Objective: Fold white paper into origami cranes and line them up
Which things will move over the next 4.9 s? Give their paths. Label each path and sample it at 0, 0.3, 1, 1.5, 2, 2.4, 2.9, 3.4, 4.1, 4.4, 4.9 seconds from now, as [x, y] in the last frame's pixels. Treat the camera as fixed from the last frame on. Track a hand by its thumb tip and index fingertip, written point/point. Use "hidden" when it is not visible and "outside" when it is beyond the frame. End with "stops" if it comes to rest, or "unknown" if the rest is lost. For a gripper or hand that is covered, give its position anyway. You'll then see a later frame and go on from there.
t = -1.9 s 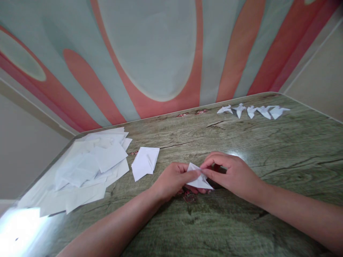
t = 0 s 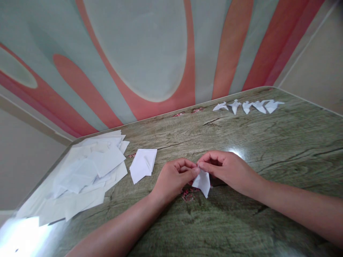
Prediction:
small folded white origami paper: [203, 182] [202, 183] [204, 186] [204, 188] [203, 188] [205, 189] [204, 190] [206, 193] [203, 186] [201, 187] [204, 187]
left hand: [203, 170]/[198, 172] [204, 170]/[200, 173] [203, 172]/[201, 176] [203, 174]/[200, 176] [203, 174]/[201, 179] [203, 175]/[201, 181] [201, 176]/[201, 181] [202, 178]/[200, 185] [203, 179]/[200, 177] [200, 178]/[199, 170] [202, 179]/[200, 177]
right hand: [200, 165]/[199, 169] [201, 166]/[201, 168] [200, 167]/[200, 170] [200, 169]/[199, 172] [201, 169]/[200, 173] [201, 170]/[201, 173] [199, 171]/[200, 175] [201, 171]/[201, 176] [200, 166]/[201, 172] [198, 172]/[199, 176] [199, 171]/[201, 177]

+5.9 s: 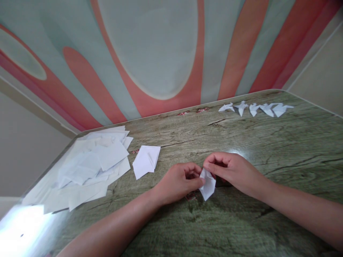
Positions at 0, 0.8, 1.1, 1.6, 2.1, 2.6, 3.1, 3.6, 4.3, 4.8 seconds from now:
small folded white origami paper: [207, 184] [206, 185] [204, 180] [209, 187] [196, 163] [199, 158] [199, 159] [198, 159] [201, 160] [202, 163]
left hand: [205, 182]/[207, 181] [205, 181]/[205, 182] [202, 179]/[206, 179] [207, 177]/[206, 183] [196, 161]/[189, 162] [195, 163]/[188, 155] [197, 169]/[199, 164] [197, 165]/[197, 162] [199, 166]/[199, 165] [199, 169]/[200, 168]
right hand: [206, 166]/[207, 173] [205, 169]/[205, 174] [207, 159]/[204, 169] [205, 167]/[205, 173] [206, 174]/[204, 170] [209, 167]/[202, 165] [207, 167]/[202, 167] [207, 169]/[200, 168] [204, 170]/[204, 171] [204, 170]/[208, 178]

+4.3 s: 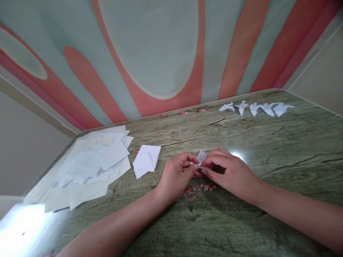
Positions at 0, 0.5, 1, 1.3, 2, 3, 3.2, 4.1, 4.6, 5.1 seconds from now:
small folded white origami paper: [201, 159] [202, 162] [200, 162] [200, 161] [201, 162] [206, 163] [206, 163] [208, 170] [209, 173] [211, 175]
left hand: [199, 166]/[199, 165] [199, 168]/[200, 168] [196, 163]/[194, 161] [198, 164]/[195, 162] [202, 167]/[198, 163] [203, 166]/[202, 167] [204, 167]/[201, 168] [203, 167]/[204, 169] stops
right hand: [204, 169]/[204, 171] [204, 170]/[209, 177] [205, 170]/[202, 164] [206, 169]/[205, 171] [206, 170]/[204, 172] [206, 164]/[205, 167] [206, 164]/[206, 168] [205, 164]/[202, 165] [205, 164]/[204, 167] [207, 165]/[206, 169]

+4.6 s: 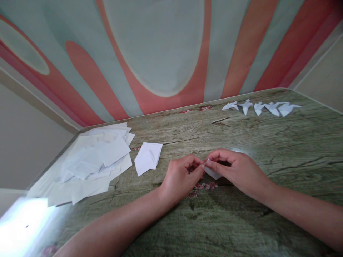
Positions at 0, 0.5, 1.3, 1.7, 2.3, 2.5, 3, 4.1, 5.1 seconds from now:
small folded white origami paper: [212, 171] [213, 174] [212, 171] [213, 172] [214, 174] [215, 173] [215, 176] [213, 175] [204, 163]
left hand: [204, 167]/[205, 170] [203, 168]/[206, 170] [206, 164]/[205, 166] [207, 167]/[205, 167] [206, 167]/[206, 168] [205, 167]/[207, 170] [205, 168]/[206, 173] [205, 166]/[203, 168] [200, 165]/[201, 153]

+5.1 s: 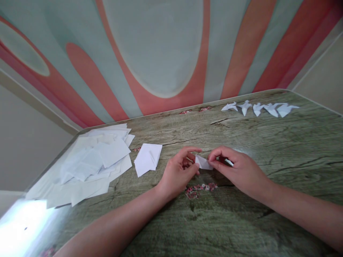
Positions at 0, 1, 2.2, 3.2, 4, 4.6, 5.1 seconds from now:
left hand: [200, 166]/[201, 153] [205, 169]/[202, 166] [204, 167]/[202, 162] [204, 168]/[202, 164] [205, 165]/[201, 167] [206, 167]/[199, 160] [205, 167]/[200, 162]
right hand: [212, 162]/[210, 164] [207, 165]/[206, 172] [207, 169]/[207, 169] [209, 164]/[206, 164] [210, 165]/[208, 164] [208, 165]/[205, 165] [208, 167]/[207, 169]

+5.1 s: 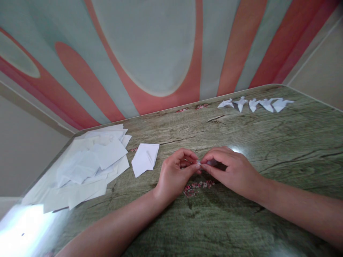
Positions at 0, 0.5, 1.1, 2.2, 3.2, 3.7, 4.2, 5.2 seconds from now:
small folded white origami paper: [204, 164] [205, 165] [201, 154] [196, 154] [198, 157] [199, 156] [198, 160] [202, 159]
left hand: [201, 165]/[197, 160] [196, 165]/[199, 164] [197, 159]/[201, 169] [204, 163]/[206, 170] [207, 167]/[205, 174] [206, 167]/[205, 173] [202, 177]/[200, 184] [203, 168]/[199, 173]
right hand: [204, 166]/[204, 167] [204, 165]/[203, 165] [209, 160]/[206, 164] [206, 159]/[202, 161] [203, 165]/[205, 168] [206, 158]/[204, 152] [208, 175]/[198, 169] [206, 166]/[204, 169]

